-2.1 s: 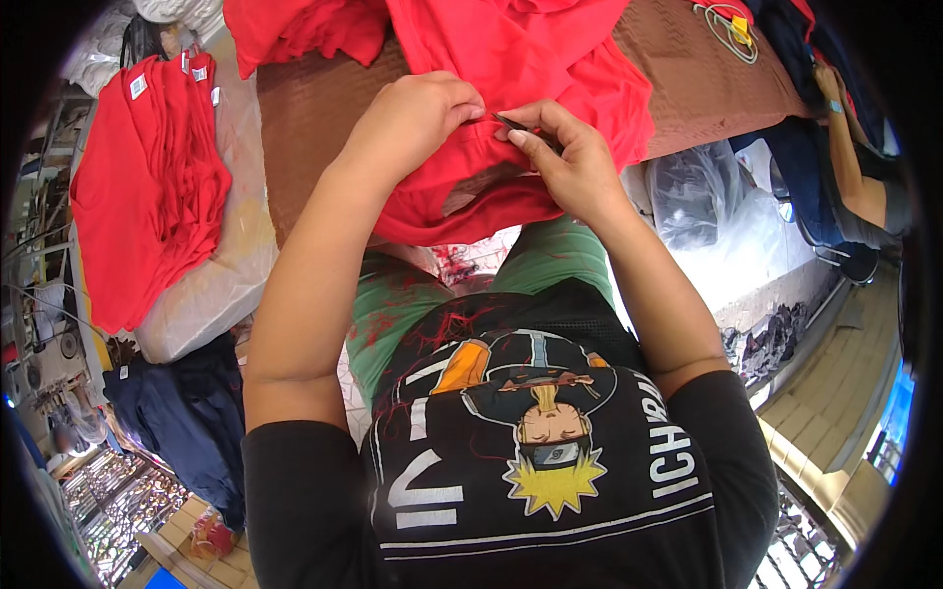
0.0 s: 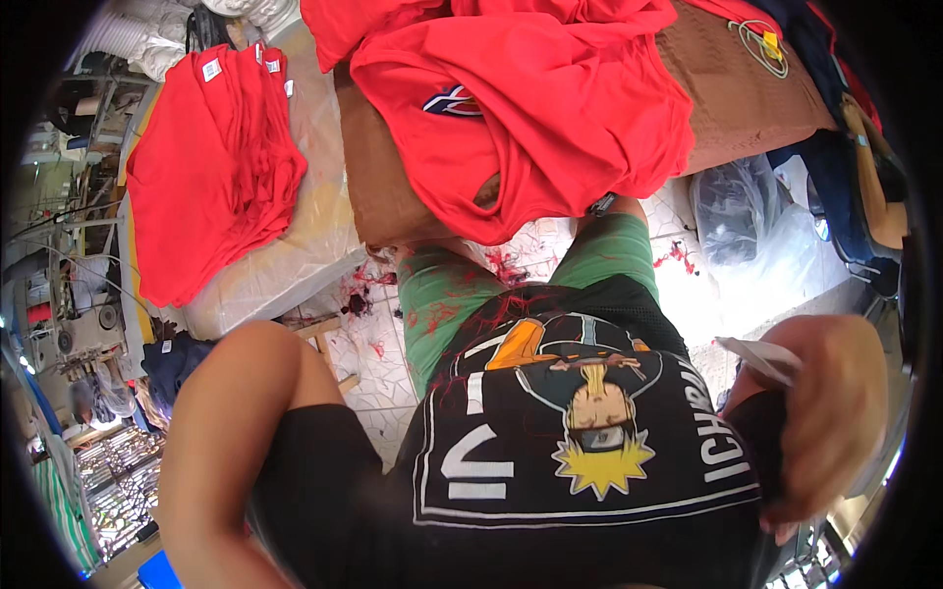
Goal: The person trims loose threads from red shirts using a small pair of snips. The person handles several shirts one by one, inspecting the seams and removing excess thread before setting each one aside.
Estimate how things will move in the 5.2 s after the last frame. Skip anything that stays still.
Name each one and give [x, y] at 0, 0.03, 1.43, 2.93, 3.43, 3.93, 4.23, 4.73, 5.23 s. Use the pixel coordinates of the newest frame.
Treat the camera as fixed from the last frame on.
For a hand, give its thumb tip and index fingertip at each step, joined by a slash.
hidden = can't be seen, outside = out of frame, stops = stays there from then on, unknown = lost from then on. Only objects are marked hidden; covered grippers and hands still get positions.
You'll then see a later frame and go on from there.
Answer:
red shirt: [530, 118] [530, 118] [554, 77] [516, 33] [494, 43] [467, 78] outside outside outside
yellow-green thread snips with white ribbon: [781, 368] [770, 355] [729, 158] [707, 68] [714, 62] stops
left hand: [519, 503]/[590, 458] [520, 476]/[584, 432] [353, 36]/[387, 31] [260, 112]/[317, 106] [370, 82]/[382, 72] [57, 295]/[68, 262] [285, 32]/[372, 9] unknown
right hand: [790, 484]/[770, 490] [782, 462]/[764, 465] [698, 163]/[691, 145] [693, 64]/[700, 60] [577, 117]/[587, 117] unknown

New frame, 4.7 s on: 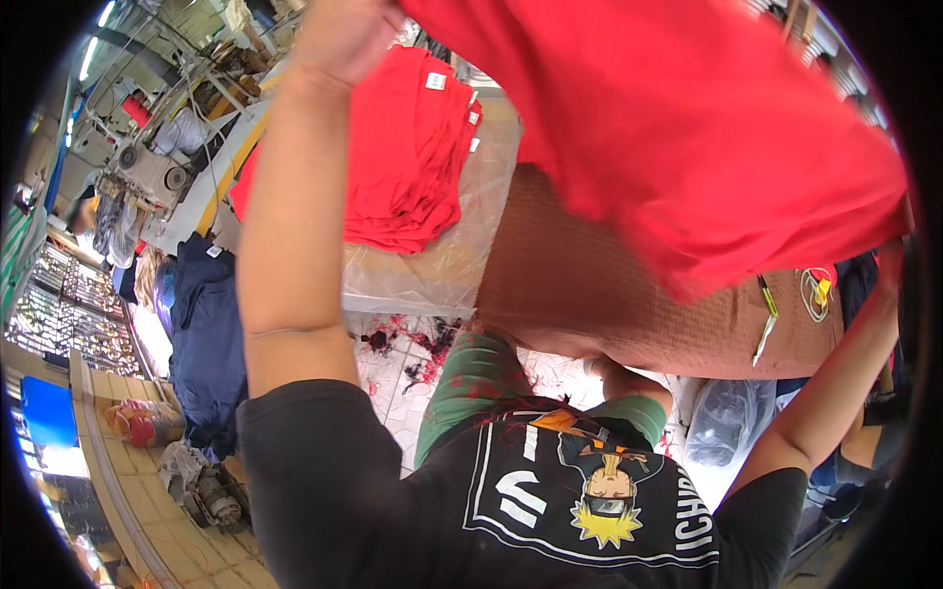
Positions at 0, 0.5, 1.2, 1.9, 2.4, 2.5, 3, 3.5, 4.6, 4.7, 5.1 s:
red shirt: [685, 125] outside [349, 149] stops
red shirt: [617, 112] [617, 112] [617, 112] [617, 112] [643, 112] [649, 114] [659, 125] [656, 174] [661, 293] [634, 275] [628, 253]
left hand: outside [156, 17]/[159, 16] [430, 65]/[425, 59] [515, 66]/[515, 67] [550, 94]/[533, 89] [569, 81]/[557, 78] [563, 51]/[550, 48] [498, 181]/[492, 189] [553, 109]/[581, 110] [541, 56]/[571, 60] outside

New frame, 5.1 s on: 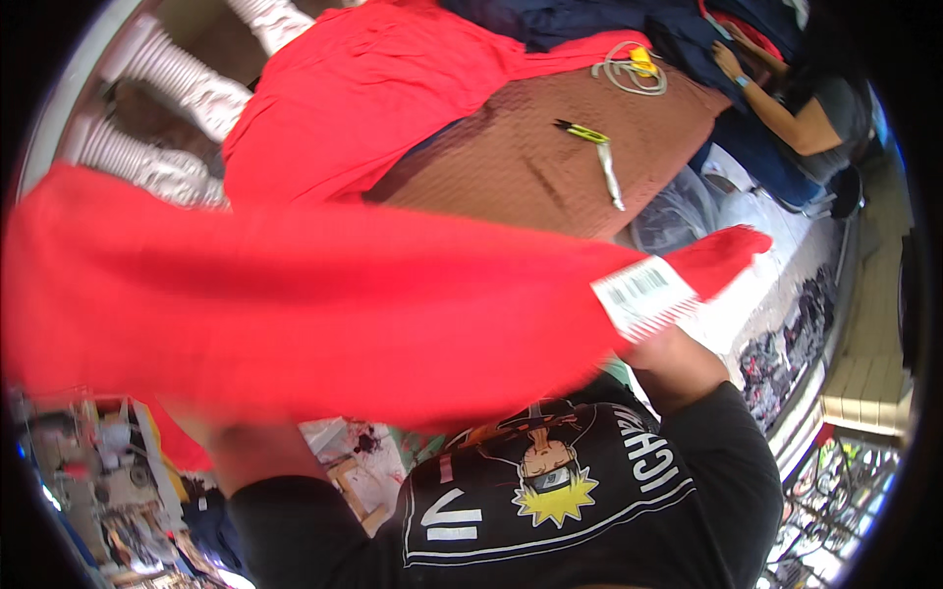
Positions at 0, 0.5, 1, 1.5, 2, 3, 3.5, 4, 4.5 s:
red shirt: [346, 309] [392, 215] [395, 256] [387, 266] [370, 289] [367, 285] [368, 292] stops
yellow-green thread snips with white ribbon: [582, 131] [582, 131] [597, 114] [577, 148] [493, 264] [498, 276] [499, 286] [498, 284] [488, 288]
left hand: [125, 97]/[146, 84] [486, 241]/[478, 215] [525, 304]/[530, 288] [337, 283]/[335, 268] [461, 290]/[464, 273] [442, 317]/[439, 307] [470, 296]/[464, 283] [457, 282]/[456, 279] [457, 277]/[456, 276]
right hand: [586, 289]/[563, 273] [599, 136]/[606, 116] [594, 117]/[598, 117] [581, 155]/[575, 136] [496, 274]/[480, 256] [500, 286]/[485, 271] [499, 293]/[484, 279] [500, 292]/[485, 279] [493, 297]/[480, 280]

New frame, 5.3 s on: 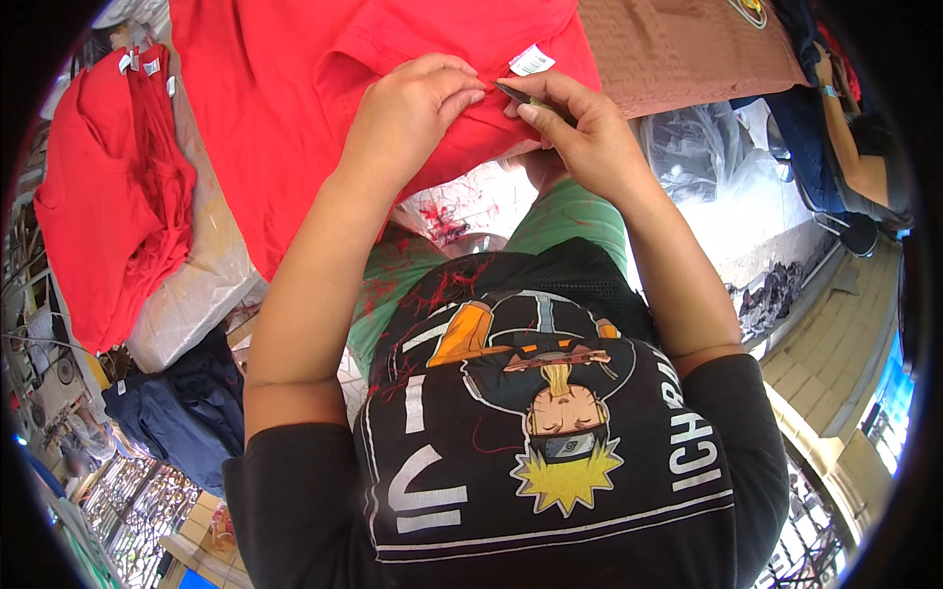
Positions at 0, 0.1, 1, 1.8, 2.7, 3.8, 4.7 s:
red shirt: [332, 77] [328, 77] [338, 54] [367, 55] [374, 23] [363, 60] [363, 52]
yellow-green thread snips with white ribbon: [525, 99] [525, 99] [534, 132] [607, 86] [608, 87] [563, 76] [568, 66]
left hand: [474, 94]/[474, 71] [466, 82]/[465, 68] [407, 89]/[424, 88] [534, 76]/[543, 42] [468, 61]/[474, 90] [530, 88]/[528, 52] [492, 53]/[492, 42]
right hand: [522, 111]/[503, 90] [524, 111]/[505, 91] [536, 134]/[530, 102] [582, 84]/[585, 81] [586, 86]/[589, 86] [563, 85]/[569, 63] [566, 70]/[566, 57]

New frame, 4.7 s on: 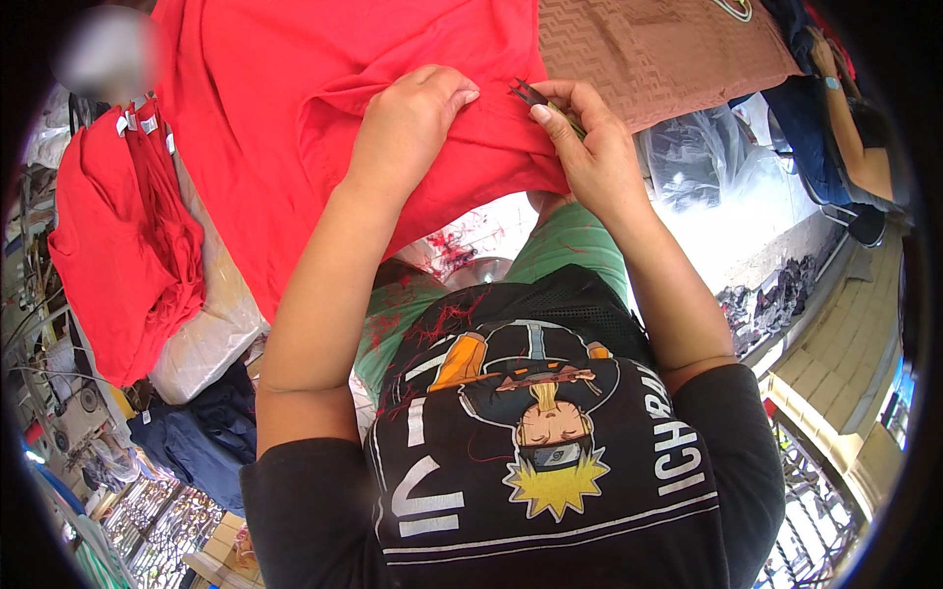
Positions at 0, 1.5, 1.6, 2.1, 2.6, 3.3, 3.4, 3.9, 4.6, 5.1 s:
red shirt: [339, 110] [334, 105] [335, 104] [333, 102] [326, 103] [354, 126] [384, 107] [431, 93] [408, 104] [409, 85]
yellow-green thread snips with white ribbon: [539, 102] [541, 105] [535, 110] [520, 114] [505, 106] [433, 33] outside [682, 59] [751, 543] [392, 131]
left hand: [463, 97]/[463, 84] [468, 113]/[469, 96] [469, 111]/[472, 96] [466, 93]/[465, 86] [469, 95]/[465, 98] [210, 264]/[209, 241] [251, 257]/[245, 233] [385, 249]/[365, 215] [312, 209]/[297, 181] [341, 158]/[333, 154]
right hand: [536, 108]/[537, 91] [536, 114]/[536, 98] [530, 117]/[527, 99] [522, 122]/[519, 104] [513, 111]/[513, 95] [437, 29]/outside outside outside outside [388, 148]/[380, 123]

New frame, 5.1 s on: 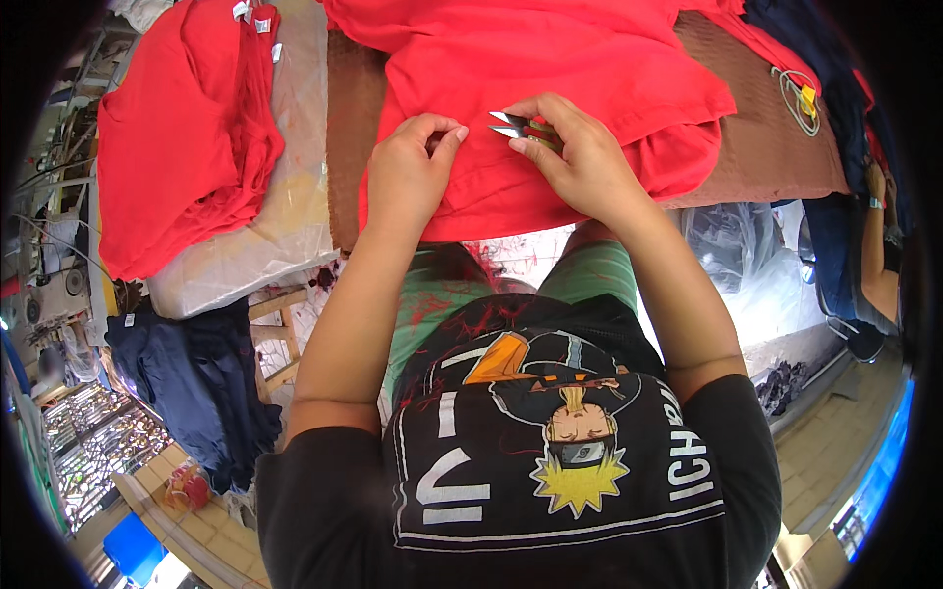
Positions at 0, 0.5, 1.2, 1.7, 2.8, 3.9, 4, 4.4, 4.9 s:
red shirt: [538, 96] [532, 100] [534, 111] [536, 127] [553, 106] [531, 115] [526, 112] [518, 118] [526, 116]
yellow-green thread snips with white ribbon: [528, 128] [506, 126] [530, 131] [546, 106] [586, 126] [545, 172] [517, 170] [464, 186] [667, 149]
left hand: [461, 133]/[452, 127] [474, 135]/[467, 127] [464, 131]/[465, 129] [490, 129]/[493, 122] [546, 135]/[536, 119] [444, 199]/[450, 185] [435, 190]/[436, 179] [421, 190]/[422, 193] [447, 207]/[441, 178]
right hand: [519, 141]/[518, 117] [511, 134]/[507, 117] [525, 139]/[522, 125] [542, 120]/[540, 103] [581, 133]/[579, 119] [512, 182]/[526, 163] [495, 187]/[507, 158] [466, 194]/[472, 177] [638, 172]/[652, 140]

